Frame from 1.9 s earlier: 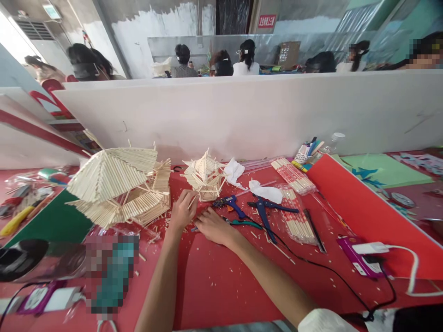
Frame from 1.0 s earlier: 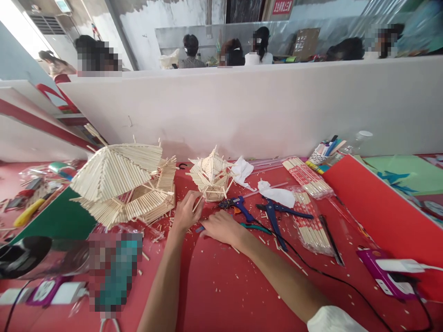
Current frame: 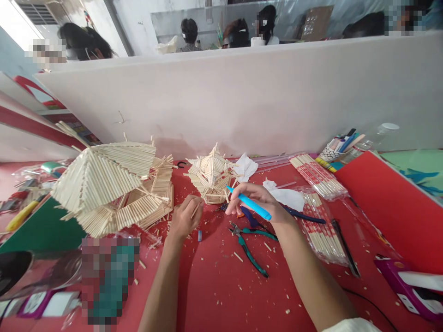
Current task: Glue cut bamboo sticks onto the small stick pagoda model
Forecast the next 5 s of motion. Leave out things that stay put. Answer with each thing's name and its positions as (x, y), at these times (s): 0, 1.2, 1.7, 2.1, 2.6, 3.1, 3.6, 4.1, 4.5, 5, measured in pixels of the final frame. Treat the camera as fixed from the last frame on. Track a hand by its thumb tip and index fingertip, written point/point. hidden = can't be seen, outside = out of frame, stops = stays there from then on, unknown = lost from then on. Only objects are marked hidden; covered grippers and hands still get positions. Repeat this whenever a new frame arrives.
blue marker pen: (251, 204) (223, 192) (222, 192) (221, 192) (229, 188) (270, 217) (253, 245) (242, 242) (230, 239) (223, 241)
thin bamboo stick: (197, 208) (200, 201) (200, 200) (199, 200) (199, 201) (194, 212) (209, 246) stops
left hand: (201, 205)/(204, 203) (200, 205)/(203, 202) (199, 205)/(203, 203) (199, 205)/(203, 202) (199, 205)/(203, 203) (196, 213)/(201, 214) (211, 252)/(215, 243) (202, 243)/(203, 233) (203, 239)/(205, 233) (206, 239)/(210, 236)
right hand: (240, 200)/(230, 201) (214, 195)/(213, 194) (215, 195)/(213, 194) (214, 195)/(213, 195) (220, 192)/(219, 192) (252, 211)/(243, 209) (242, 235)/(230, 223) (235, 236)/(225, 226) (233, 233)/(227, 231) (229, 236)/(221, 235)

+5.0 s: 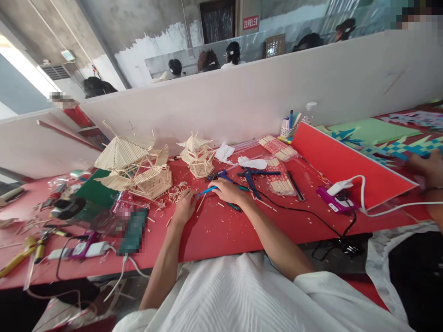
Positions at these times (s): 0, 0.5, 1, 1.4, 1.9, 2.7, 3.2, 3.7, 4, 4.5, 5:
blue marker pen: (207, 191) (202, 195) (192, 188) (196, 188) (181, 191) stops
dark blue long-handled cutters: (251, 176) (251, 176) (251, 176) (251, 176) (249, 175) (250, 175) (253, 173) (252, 175) (245, 162) (234, 170) (228, 176)
thin bamboo stick: (201, 203) (201, 203) (201, 203) (201, 203) (202, 196) (203, 192) (202, 192) (204, 193) (204, 189) (209, 176) (206, 177)
left hand: (197, 197)/(200, 195) (203, 195)/(204, 192) (186, 193)/(188, 195) (199, 197)/(199, 193) (198, 199)/(200, 195) (197, 197)/(202, 190) (197, 197)/(203, 191) (198, 198)/(204, 192) (199, 194)/(204, 188) (208, 179)/(212, 175) (205, 180)/(208, 176)
right hand: (213, 190)/(207, 190) (207, 194)/(201, 192) (221, 181)/(219, 180) (232, 175)/(232, 174) (245, 180)/(253, 168) (246, 182)/(257, 171) (252, 174)/(254, 167) (252, 180)/(254, 173) (246, 167)/(248, 159) (230, 158)/(231, 159) (221, 170)/(226, 166)

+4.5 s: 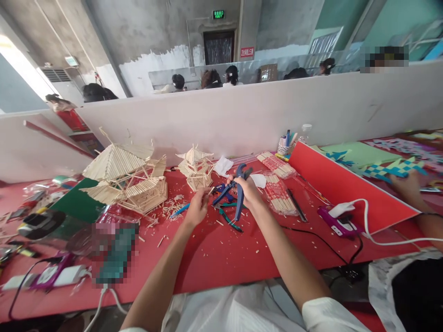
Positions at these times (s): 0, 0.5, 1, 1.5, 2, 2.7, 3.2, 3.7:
dark blue long-handled cutters: (237, 186) (224, 194) (222, 194) (224, 195) (225, 195) (212, 196) stops
thin bamboo stick: (210, 191) (206, 192) (211, 201) (212, 202) (213, 202) (205, 198) (197, 193) (182, 196)
left hand: (208, 194)/(213, 190) (205, 195)/(208, 191) (218, 203)/(216, 207) (217, 204)/(216, 206) (216, 204)/(216, 205) (215, 197)/(215, 195) (202, 190)/(202, 195) (185, 197)/(183, 201)
right hand: (233, 174)/(234, 174) (224, 186)/(228, 181) (225, 185)/(226, 178) (224, 186)/(226, 179) (225, 188)/(225, 179) (215, 191)/(220, 184) (208, 197)/(213, 190) (209, 194)/(210, 193)

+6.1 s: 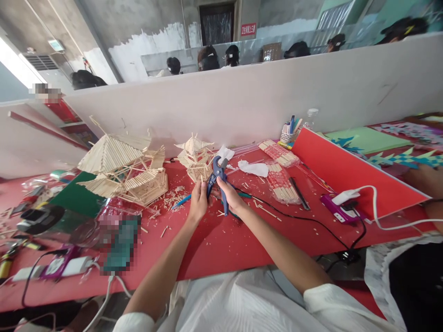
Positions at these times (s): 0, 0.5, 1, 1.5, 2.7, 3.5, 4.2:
dark blue long-handled cutters: (217, 176) (241, 171) (232, 175) (239, 170) (241, 165) (226, 184) (223, 188)
thin bamboo stick: (201, 179) (213, 190) (213, 193) (213, 193) (208, 183) (207, 179) (212, 182)
left hand: (206, 181)/(211, 184) (220, 192)/(219, 194) (226, 197)/(221, 198) (224, 194)/(224, 189) (210, 187)/(215, 186) (209, 185)/(208, 174) (213, 188)/(212, 175)
right hand: (216, 176)/(210, 179) (250, 162)/(234, 175) (242, 165)/(225, 179) (246, 163)/(231, 171) (249, 161)/(231, 161) (224, 190)/(225, 184) (223, 192)/(227, 194)

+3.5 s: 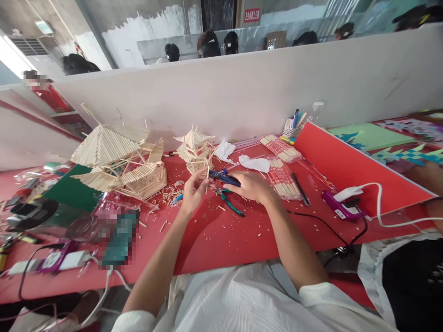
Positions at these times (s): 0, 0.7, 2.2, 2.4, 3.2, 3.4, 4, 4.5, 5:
dark blue long-handled cutters: (226, 179) (224, 183) (214, 185) (214, 184) (214, 184) (214, 184) (241, 172) (253, 180) (260, 181)
thin bamboo stick: (208, 173) (212, 177) hidden hidden hidden hidden hidden (203, 202) (203, 202)
left hand: (210, 180)/(209, 169) (213, 183)/(212, 169) (205, 188)/(212, 179) (205, 188)/(213, 178) (205, 187)/(211, 179) (206, 187)/(211, 179) (200, 192)/(210, 187) (205, 191)/(212, 186) (205, 187)/(213, 185)
right hand: (225, 185)/(225, 179) (223, 188)/(228, 190) (214, 188)/(223, 185) (213, 188)/(222, 185) (213, 187)/(222, 185) (214, 186)/(222, 183) (239, 176)/(247, 169) (248, 180)/(254, 175) (236, 177)/(233, 175)

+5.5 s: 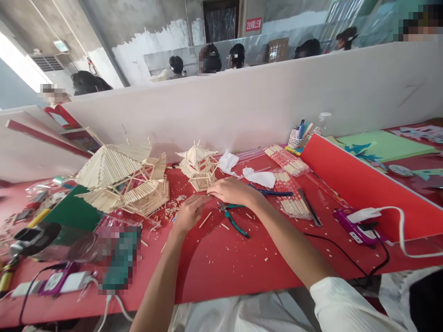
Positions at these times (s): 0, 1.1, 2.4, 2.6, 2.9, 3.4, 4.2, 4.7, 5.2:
short cut bamboo piece: hidden hidden (198, 177) hidden hidden hidden (210, 175) stops
left hand: (201, 203)/(212, 199) (200, 178)/(200, 185) (190, 179)/(189, 185) (191, 178)/(191, 184) (191, 178)/(191, 183) (191, 178)/(190, 182) (193, 195)/(193, 198) (198, 197)/(199, 190) (196, 195)/(200, 191)
right hand: (213, 194)/(208, 199) (209, 168)/(203, 170) (201, 172)/(197, 176) (201, 171)/(198, 175) (199, 173)/(198, 176) (199, 173)/(198, 177) (206, 166)/(205, 170) (209, 163)/(208, 168) (211, 160)/(209, 166)

